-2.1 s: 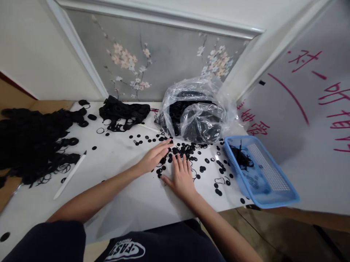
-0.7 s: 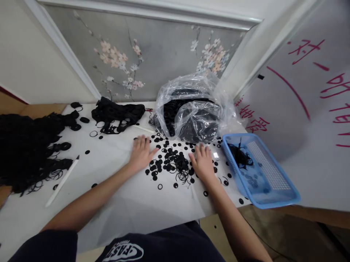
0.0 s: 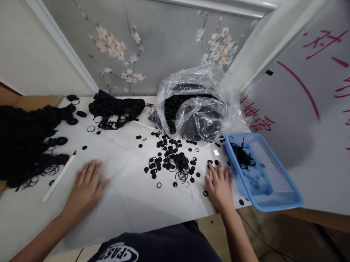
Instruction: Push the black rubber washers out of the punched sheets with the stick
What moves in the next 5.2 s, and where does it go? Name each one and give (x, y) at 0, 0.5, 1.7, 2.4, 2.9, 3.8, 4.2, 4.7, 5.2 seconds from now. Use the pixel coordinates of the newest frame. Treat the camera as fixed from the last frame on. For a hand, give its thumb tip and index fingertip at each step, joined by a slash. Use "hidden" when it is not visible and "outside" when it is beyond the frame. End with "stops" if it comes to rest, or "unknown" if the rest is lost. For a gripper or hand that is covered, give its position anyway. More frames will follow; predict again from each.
bunch of black rubber discs and stringy scraps: (175, 160) (178, 161) (179, 165) (179, 165) (179, 165) (174, 153) (169, 154) (175, 155) (249, 153)
left hand: (109, 177)/(106, 160) (171, 183)/(172, 160) (136, 169)/(138, 167) unknown
right hand: (205, 176)/(209, 164) (189, 166)/(188, 153) (213, 185)/(213, 178) (204, 177)/(206, 169) (206, 174)/(209, 166) (164, 167)/(181, 143) (160, 163)/(170, 141) (171, 156)/(173, 159) (246, 142)/(249, 148)

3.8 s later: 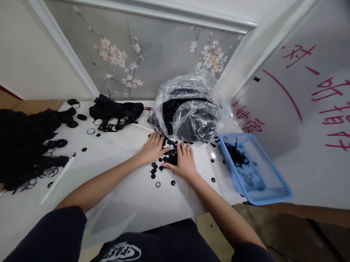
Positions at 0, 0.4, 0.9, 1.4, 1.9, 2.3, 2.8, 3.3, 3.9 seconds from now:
bunch of black rubber discs and stringy scraps: (172, 154) (167, 155) (172, 155) (241, 151) (241, 158) stops
bunch of small black rubber discs: hidden hidden (159, 159) (159, 159) (159, 159) (168, 152) (169, 159) (169, 159) (167, 154)
left hand: (170, 148)/(165, 136) (162, 143)/(166, 142) (147, 141)/(152, 144) (149, 142)/(154, 147) (153, 163)/(146, 141) (173, 186)/(173, 156) (173, 144)/(175, 142) (181, 135)/(188, 122) (183, 128)/(181, 121)
right hand: (162, 167)/(178, 143) (158, 164)/(168, 142) (168, 156)/(171, 159) (238, 141)/(241, 147) (254, 156)/(254, 152) (200, 173)/(205, 164) (201, 145)/(206, 140) (204, 139)/(209, 132) (176, 148)/(182, 140)

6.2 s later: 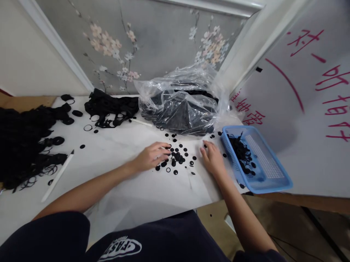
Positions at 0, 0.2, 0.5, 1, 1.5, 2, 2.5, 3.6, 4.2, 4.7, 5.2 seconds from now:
bunch of small black rubber discs: (175, 158) (171, 159) (170, 158) (172, 158) (179, 153) (250, 154) (252, 157) hidden hidden hidden hidden
small handful of black rubber discs: hidden hidden hidden hidden hidden (188, 158) (188, 158) (180, 156) (184, 156) (253, 154) hidden
left hand: (166, 155)/(170, 152) (139, 128)/(139, 126) (151, 141)/(147, 130) (167, 160)/(167, 155) (170, 152)/(171, 150) (223, 139)/(219, 142) (238, 139)/(237, 137) (179, 165)/(173, 147) (175, 159)/(178, 159) (256, 145)/(253, 146) (234, 150)/(232, 153)
right hand: (200, 150)/(200, 143) (195, 151)/(197, 143) (175, 163)/(177, 148) (166, 166)/(171, 157) (180, 151)/(182, 155) (247, 146)/(248, 149) (250, 150)/(249, 152) (188, 159)/(185, 154) (187, 157)/(182, 158) (252, 156)/(248, 150) (230, 159)/(232, 154)

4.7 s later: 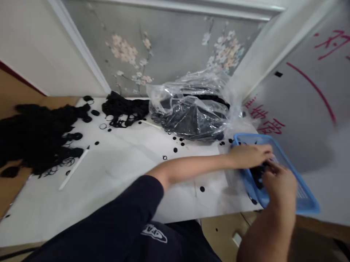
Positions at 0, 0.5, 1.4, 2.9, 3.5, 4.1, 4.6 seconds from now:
white pointed stick: (74, 169) (74, 169) (74, 169) (80, 201) (150, 193) (174, 178) (176, 173)
black punched rubber sheet: hidden hidden (5, 131) hidden (138, 136) (144, 145) (144, 145)
left hand: (269, 155)/(266, 156) (244, 159)/(241, 162) (26, 128)/(21, 130) unknown
right hand: (264, 167)/(260, 160) (239, 168)/(241, 162) (184, 152)/(186, 150) (73, 196)/(73, 188) (145, 186)/(148, 187) (156, 163)/(165, 172) (158, 159)/(163, 169)

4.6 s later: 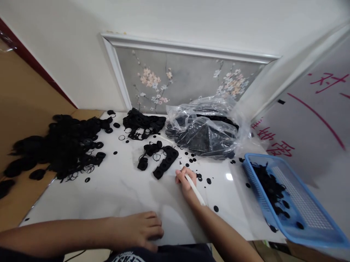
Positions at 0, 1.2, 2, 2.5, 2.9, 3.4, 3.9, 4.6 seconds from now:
white pointed stick: (193, 186) (200, 172) (254, 172) (204, 167) (192, 167) (192, 171) (192, 161) (208, 172)
black punched rubber sheet: (161, 156) (161, 156) (161, 156) (166, 155) (164, 157) (164, 157) (159, 142) (176, 164)
black rubber washer: hidden hidden hidden (173, 180) (162, 177) (158, 190) stops
left hand: (153, 253)/(158, 256) outside (224, 181)/(223, 176) (170, 194)/(172, 181) (158, 182)/(161, 178) (159, 179)/(161, 175) (151, 137)/(152, 141) (167, 161)/(169, 155)
right hand: (177, 170)/(181, 181) (202, 160)/(191, 157) (242, 150)/(238, 144) (186, 159)/(184, 156) (172, 161)/(172, 159) (174, 162)/(172, 159) (171, 152)/(173, 147) (189, 164)/(189, 163)

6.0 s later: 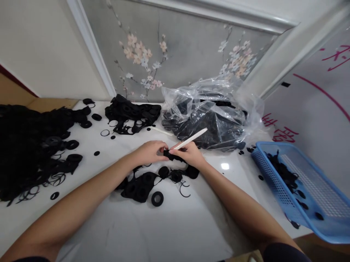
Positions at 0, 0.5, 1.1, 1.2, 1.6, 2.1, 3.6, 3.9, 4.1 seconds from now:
white pointed stick: (189, 140) (188, 143) (204, 148) (213, 142) (199, 146) (198, 144) (206, 148) (201, 148) (201, 147)
left hand: (169, 160)/(167, 153) (169, 160)/(167, 153) (167, 159)/(165, 154) (165, 161)/(163, 154) (173, 163)/(173, 154) (173, 161)/(174, 154) (172, 165)/(173, 152) (173, 162)/(174, 155) (172, 161)/(174, 155)
right hand: (170, 152)/(169, 152) (169, 153)/(169, 153) (185, 141)/(179, 143) (187, 141)/(184, 142) (177, 155)/(176, 154) (177, 154)/(176, 156) (184, 152)/(182, 153) (179, 155)/(177, 157) (180, 155)/(178, 158)

